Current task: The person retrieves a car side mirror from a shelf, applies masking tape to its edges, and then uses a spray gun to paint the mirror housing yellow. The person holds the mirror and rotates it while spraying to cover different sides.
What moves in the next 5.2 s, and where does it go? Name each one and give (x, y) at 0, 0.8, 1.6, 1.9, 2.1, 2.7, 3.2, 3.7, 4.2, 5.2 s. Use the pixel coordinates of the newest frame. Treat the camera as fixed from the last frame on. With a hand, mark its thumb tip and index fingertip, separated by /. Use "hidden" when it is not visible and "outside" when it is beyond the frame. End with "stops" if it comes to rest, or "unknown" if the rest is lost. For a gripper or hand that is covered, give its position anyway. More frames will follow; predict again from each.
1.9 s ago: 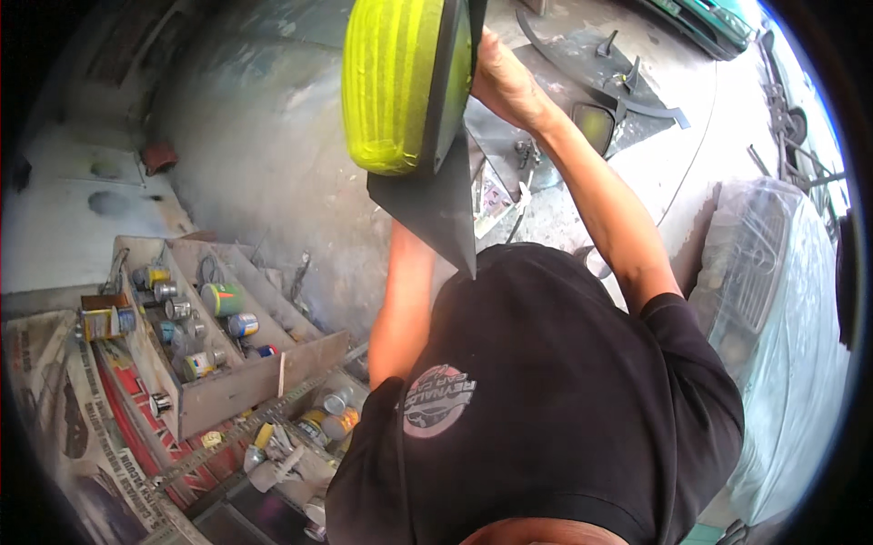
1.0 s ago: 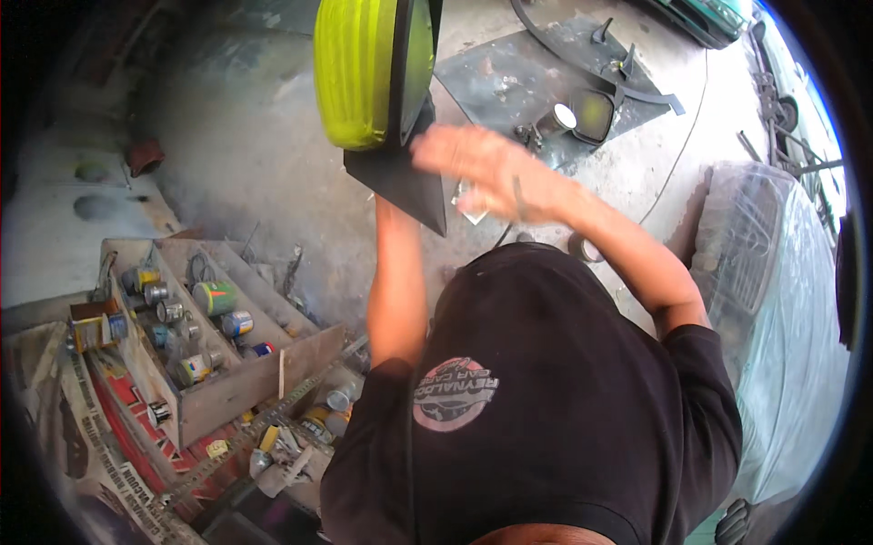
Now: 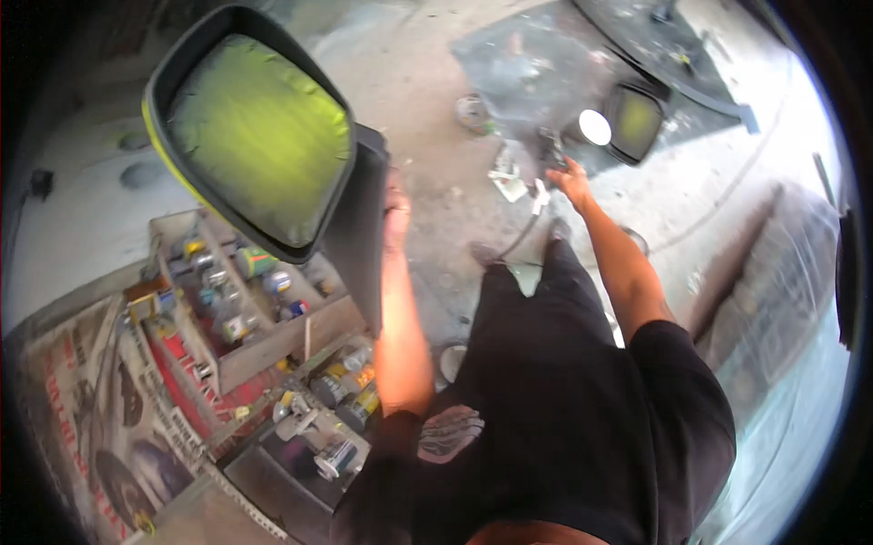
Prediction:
side mirror with yellow masking tape: (273, 157) (300, 155) (290, 190) (292, 221) (298, 240) (304, 228) (304, 204) (283, 192) (289, 197) (293, 232)
metal spray gun with paint cup: (566, 142) (520, 198) (520, 190) (551, 136) (557, 125) (555, 127) (553, 144) (553, 144) (553, 144) (563, 123)
left hand: (351, 176)/(357, 169) (330, 195)/(333, 190) (329, 231)/(334, 225) (346, 252)/(350, 245) (363, 251)/(368, 241) (377, 234)/(382, 228) (361, 229)/(369, 214) (345, 223)/(347, 207) (347, 229)/(350, 213) (344, 259)/(343, 250)
right hand: (549, 173)/(555, 160) (513, 227)/(515, 215) (506, 209)/(513, 202) (535, 159)/(538, 148) (540, 146)/(545, 139) (555, 160)/(557, 142) (540, 185)/(495, 147) (462, 214)/(389, 172) (397, 199)/(321, 155) (548, 153)/(551, 154)

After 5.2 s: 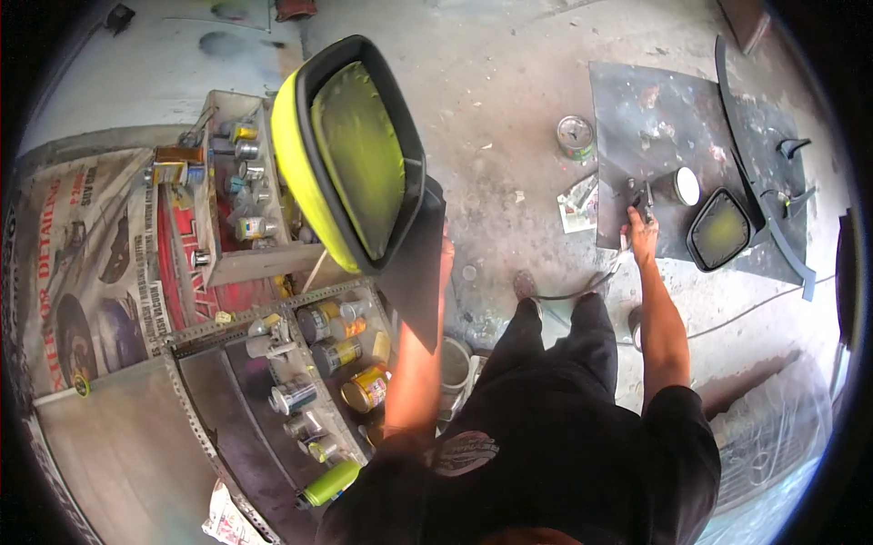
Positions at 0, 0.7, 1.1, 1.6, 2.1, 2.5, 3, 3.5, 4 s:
side mirror with yellow masking tape: (360, 170) (376, 139) (361, 158) (357, 153) (368, 144) (365, 175) (383, 172) (391, 155) (398, 127)
metal spray gun with paint cup: (655, 193) (467, 269) (388, 283) (373, 268) (386, 301) (421, 338) (434, 339) (433, 375) (426, 344)
left hand: (400, 222)/(403, 213) (409, 184)/(404, 171) (350, 186)/(359, 162) (343, 180)/(349, 158) (352, 173)/(358, 154) (351, 199)/(359, 176) (366, 199)/(374, 176) (374, 186)/(381, 163) (398, 178)/(405, 161)
right hand: (628, 213)/(629, 215) (454, 309)/(466, 281) (390, 330)/(397, 304) (377, 319)/(383, 296) (400, 355)/(411, 330) (431, 378)/(447, 358) (448, 389)/(467, 359) (445, 438)/(459, 416) (429, 412)/(465, 371)

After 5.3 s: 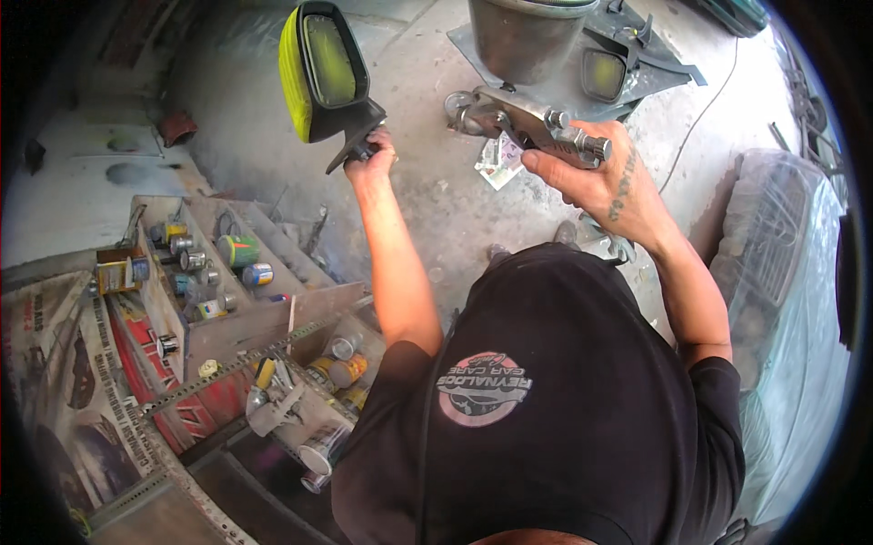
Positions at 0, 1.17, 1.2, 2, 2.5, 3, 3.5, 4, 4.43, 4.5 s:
side mirror with yellow masking tape: (327, 84) (326, 80) (328, 78) (370, 73) (375, 70) (369, 65) (361, 87) (369, 104) (367, 75) (361, 77)
metal spray gun with paint cup: (513, 95) (498, 80) (501, 77) (444, 66) (412, 73) (384, 80) (295, 152) (237, 162) (292, 140) (282, 139)
left hand: (348, 132)/(358, 119) (354, 127)/(369, 117) (355, 126)/(369, 116) (346, 128)/(350, 104) (345, 130)/(347, 108) (339, 129)/(343, 111) (326, 134)/(339, 111) stops
right hand: (536, 170)/(546, 162) (509, 141)/(513, 126) (509, 136)/(513, 125) (474, 125)/(476, 108) (447, 128)/(445, 110) (425, 135)/(429, 121) (355, 195)/(344, 162) (279, 188)/(275, 163) (337, 177)/(331, 145) (330, 179)/(325, 146)

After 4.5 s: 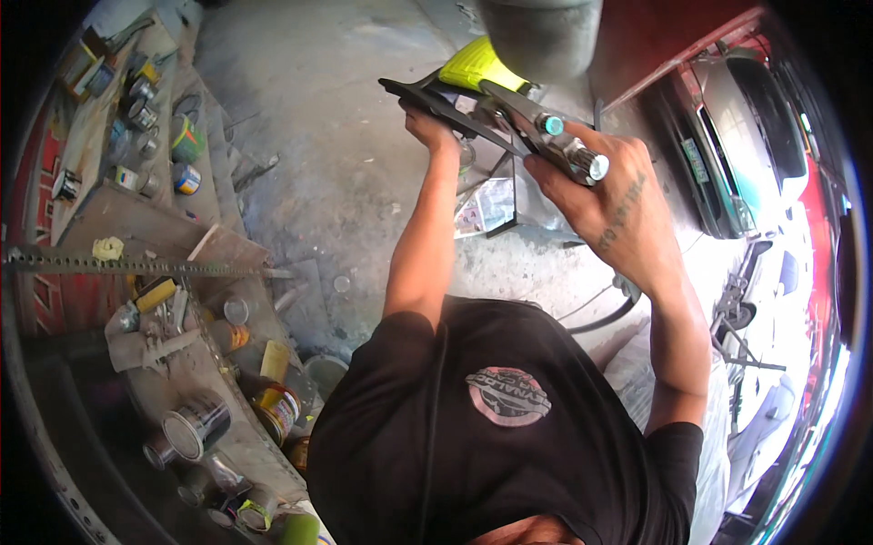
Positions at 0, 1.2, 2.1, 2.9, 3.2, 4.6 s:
side mirror with yellow masking tape: (468, 82) (455, 71) (472, 86) (464, 76) (456, 72) (451, 75)
metal spray gun with paint cup: (532, 95) (624, 159) (584, 145) (583, 131) (630, 169) (610, 165)
left hand: (400, 99)/(423, 89) (381, 96)/(401, 84) (402, 99)/(417, 89) (391, 93)/(406, 78) (384, 88)/(399, 74) (381, 94)/(400, 77)
right hand: (552, 168)/(553, 139) (610, 213)/(611, 199) (579, 201)/(575, 187) (586, 206)/(571, 185) (620, 222)/(623, 213) (608, 226)/(613, 214)

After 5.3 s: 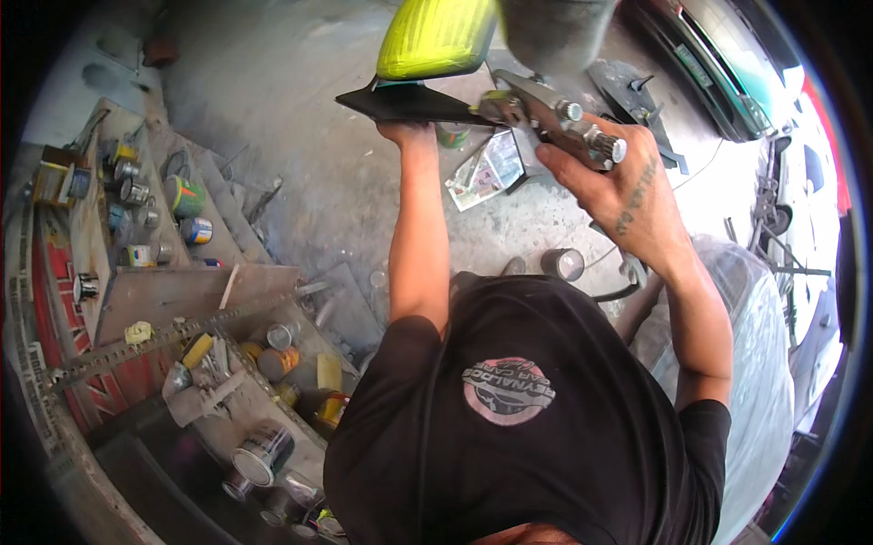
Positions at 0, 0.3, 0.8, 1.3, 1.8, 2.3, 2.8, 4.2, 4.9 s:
side mirror with yellow masking tape: (430, 57) (433, 57) (445, 100) (468, 111) (475, 120) (474, 119) (455, 113) (452, 97) (431, 94)
metal spray gun with paint cup: (543, 90) (544, 82) (457, 41) (432, 19) (424, 23) (439, 38) (438, 56) (461, 79) (473, 91)
left hand: (370, 98)/(380, 76) (371, 101)/(382, 81) (381, 110)/(396, 88) (393, 116)/(406, 95) (399, 119)/(414, 96) (399, 124)/(412, 106) (392, 110)/(412, 92) (412, 100)/(412, 90) (376, 104)/(393, 92)
right hand: (554, 157)/(555, 141) (545, 144)/(547, 133) (496, 105)/(525, 91) (455, 68)/(502, 48) (445, 66)/(473, 49) (471, 83)/(504, 66) (477, 118)/(495, 93) (505, 126)/(515, 102) (533, 156)/(529, 112)

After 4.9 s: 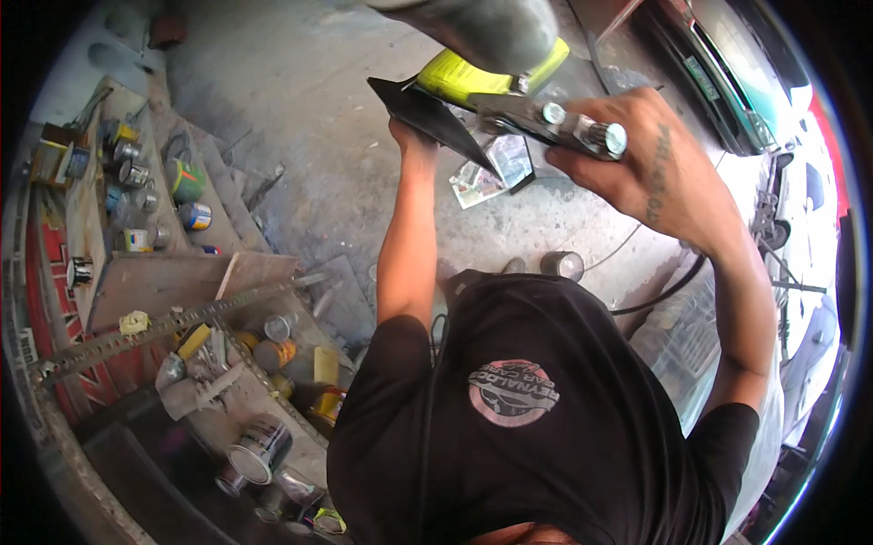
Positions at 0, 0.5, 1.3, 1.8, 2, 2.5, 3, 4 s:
side mirror with yellow masking tape: (450, 89) (444, 93) (427, 97) (452, 105) (433, 126) (474, 94) (424, 102) (438, 101)
metal spray gun with paint cup: (518, 90) (566, 143) (561, 139) (497, 108) (547, 157) (478, 94) (565, 159) (543, 131)
right hand: (574, 162)/(571, 118) (612, 207)/(607, 165) (602, 199)/(602, 167) (554, 169)/(546, 133) (604, 211)/(592, 174) (536, 157)/(530, 127) (610, 217)/(603, 180) (577, 188)/(571, 155)

